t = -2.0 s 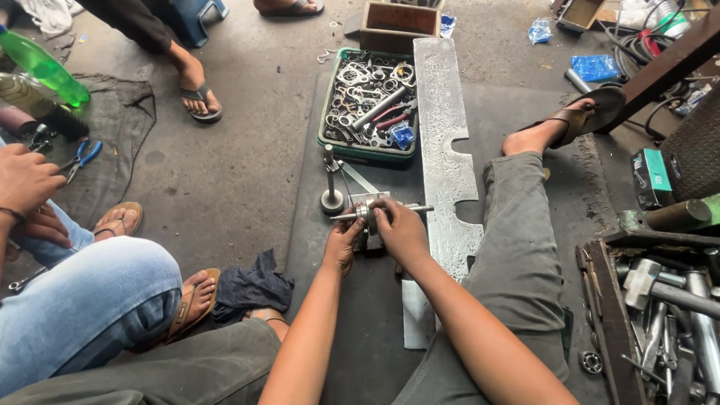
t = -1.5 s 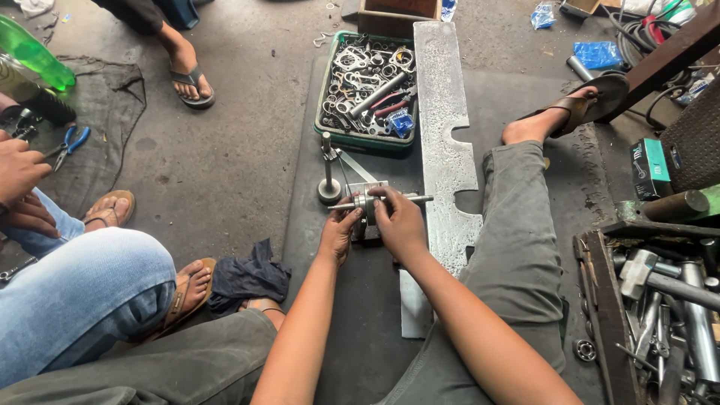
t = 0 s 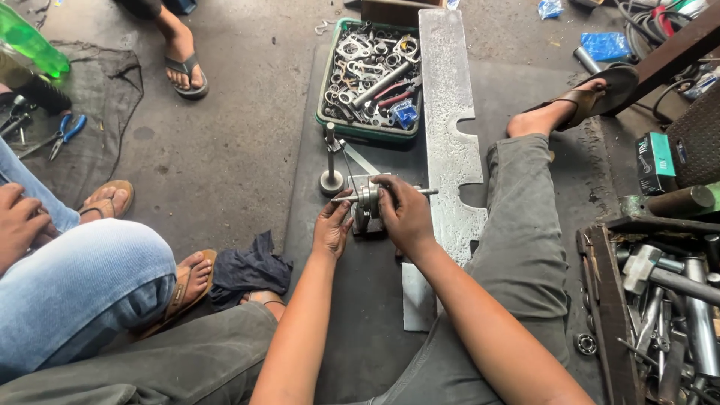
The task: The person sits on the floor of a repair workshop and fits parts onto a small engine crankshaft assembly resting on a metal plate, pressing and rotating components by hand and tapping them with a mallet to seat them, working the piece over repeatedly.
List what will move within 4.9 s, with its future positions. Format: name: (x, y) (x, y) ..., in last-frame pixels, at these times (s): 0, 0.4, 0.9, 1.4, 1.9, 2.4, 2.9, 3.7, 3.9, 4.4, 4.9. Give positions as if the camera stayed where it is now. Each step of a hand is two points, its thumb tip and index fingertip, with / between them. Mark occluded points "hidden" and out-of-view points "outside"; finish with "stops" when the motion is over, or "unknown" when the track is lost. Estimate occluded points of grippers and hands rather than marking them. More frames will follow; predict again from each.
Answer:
left hand: (350, 204)/(346, 194) (335, 207)/(335, 201) (337, 208)/(336, 201) (351, 205)/(348, 192) (361, 208)/(351, 186) stops

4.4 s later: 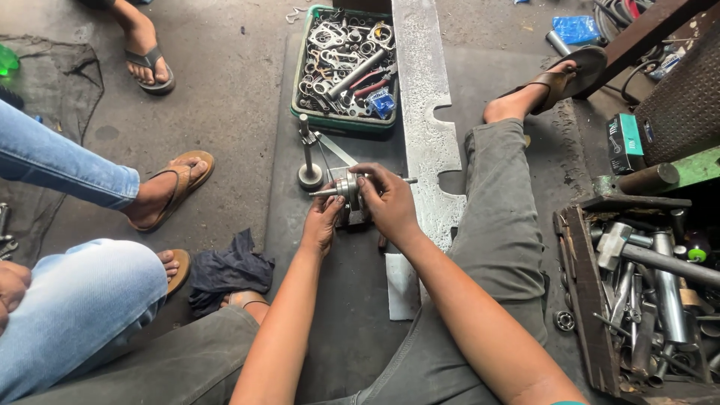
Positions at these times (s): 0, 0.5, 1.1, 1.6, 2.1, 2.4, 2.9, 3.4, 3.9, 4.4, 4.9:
left hand: (343, 201)/(337, 182) (343, 201)/(336, 181) (317, 183)/(322, 176) (335, 188)/(336, 183) (337, 187)/(337, 183) (338, 189)/(331, 173) (354, 205)/(346, 184) (343, 199)/(342, 183) stops
right hand: (360, 181)/(352, 172) (361, 192)/(355, 184) (360, 186)/(357, 175) (362, 184)/(354, 178) (361, 192)/(353, 182) (364, 182)/(349, 166) (369, 188)/(357, 181) (368, 198)/(360, 189) (369, 185)/(362, 175) (365, 188)/(366, 182) (366, 191)/(366, 183)

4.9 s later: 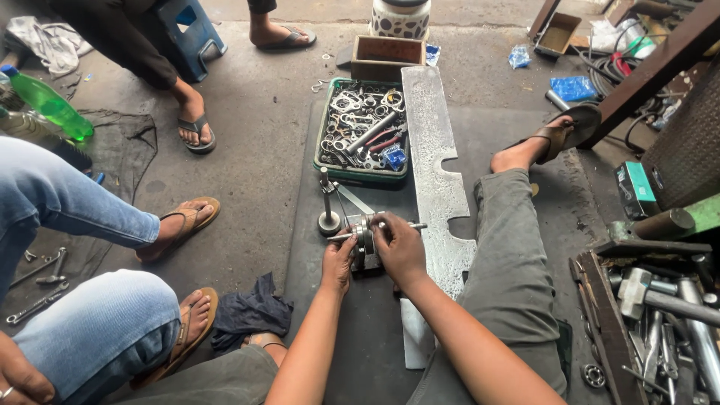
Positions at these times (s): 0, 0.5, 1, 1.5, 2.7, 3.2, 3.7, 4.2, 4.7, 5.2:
left hand: (354, 237)/(354, 226) (353, 238)/(353, 227) (353, 238)/(352, 226) (355, 241)/(349, 225) (356, 244)/(355, 236) (354, 243)/(353, 235) (350, 239)/(352, 236) (345, 237)/(345, 232) (332, 234)/(335, 231) (357, 239)/(348, 224)

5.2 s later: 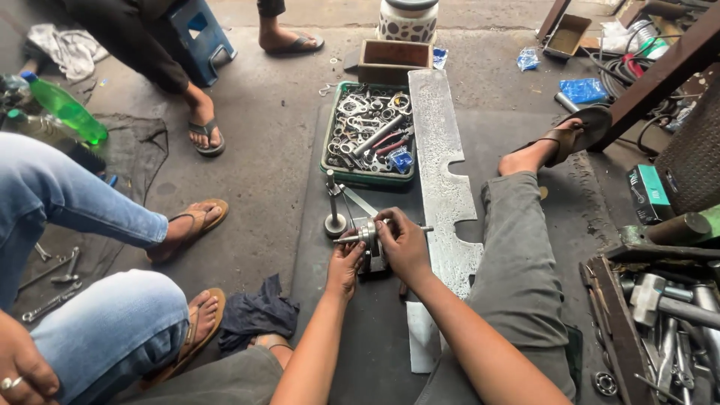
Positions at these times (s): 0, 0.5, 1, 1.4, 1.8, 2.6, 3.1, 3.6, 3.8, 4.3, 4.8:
right hand: (378, 224)/(378, 221) (378, 231)/(380, 224) (384, 231)/(376, 215) (383, 248)/(380, 206) (384, 247)/(379, 202) (380, 255)/(378, 211) (378, 261)/(378, 208) (372, 245)/(372, 201) (373, 261)/(374, 212) (372, 253)/(377, 204) (373, 265)/(378, 215)

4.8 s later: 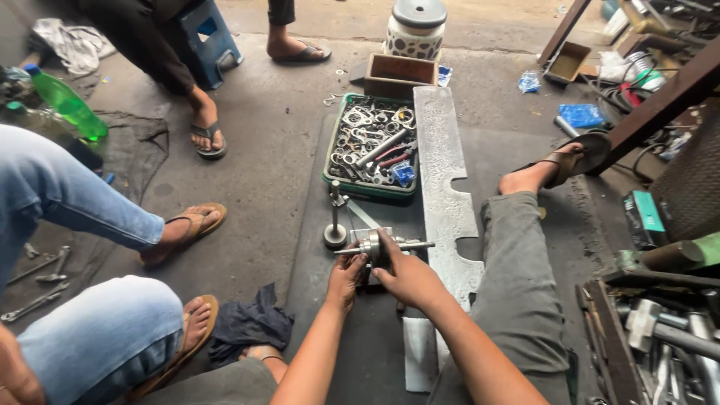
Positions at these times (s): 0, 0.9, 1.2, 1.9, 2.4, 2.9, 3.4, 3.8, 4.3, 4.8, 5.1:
right hand: (377, 274)/(384, 224) (370, 277)/(384, 217) (378, 271)/(380, 218) (381, 246)/(378, 241) (426, 240)/(424, 244) (429, 237)/(429, 247) (425, 234)/(428, 248) (420, 236)/(421, 247) (424, 238)/(423, 246) (427, 234)/(428, 256) (425, 237)/(423, 248)

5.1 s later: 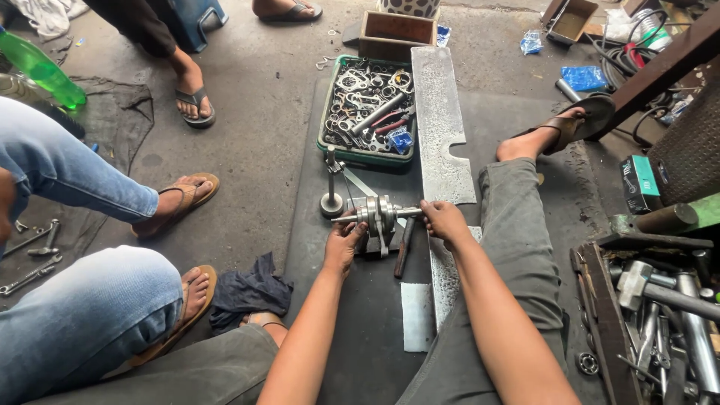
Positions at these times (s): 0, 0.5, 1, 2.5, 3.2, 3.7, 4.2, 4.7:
right hand: (422, 203)/(420, 214) (401, 201)/(414, 192) (386, 237)/(388, 241) (376, 221)/(371, 215) (380, 218)/(374, 207) stops

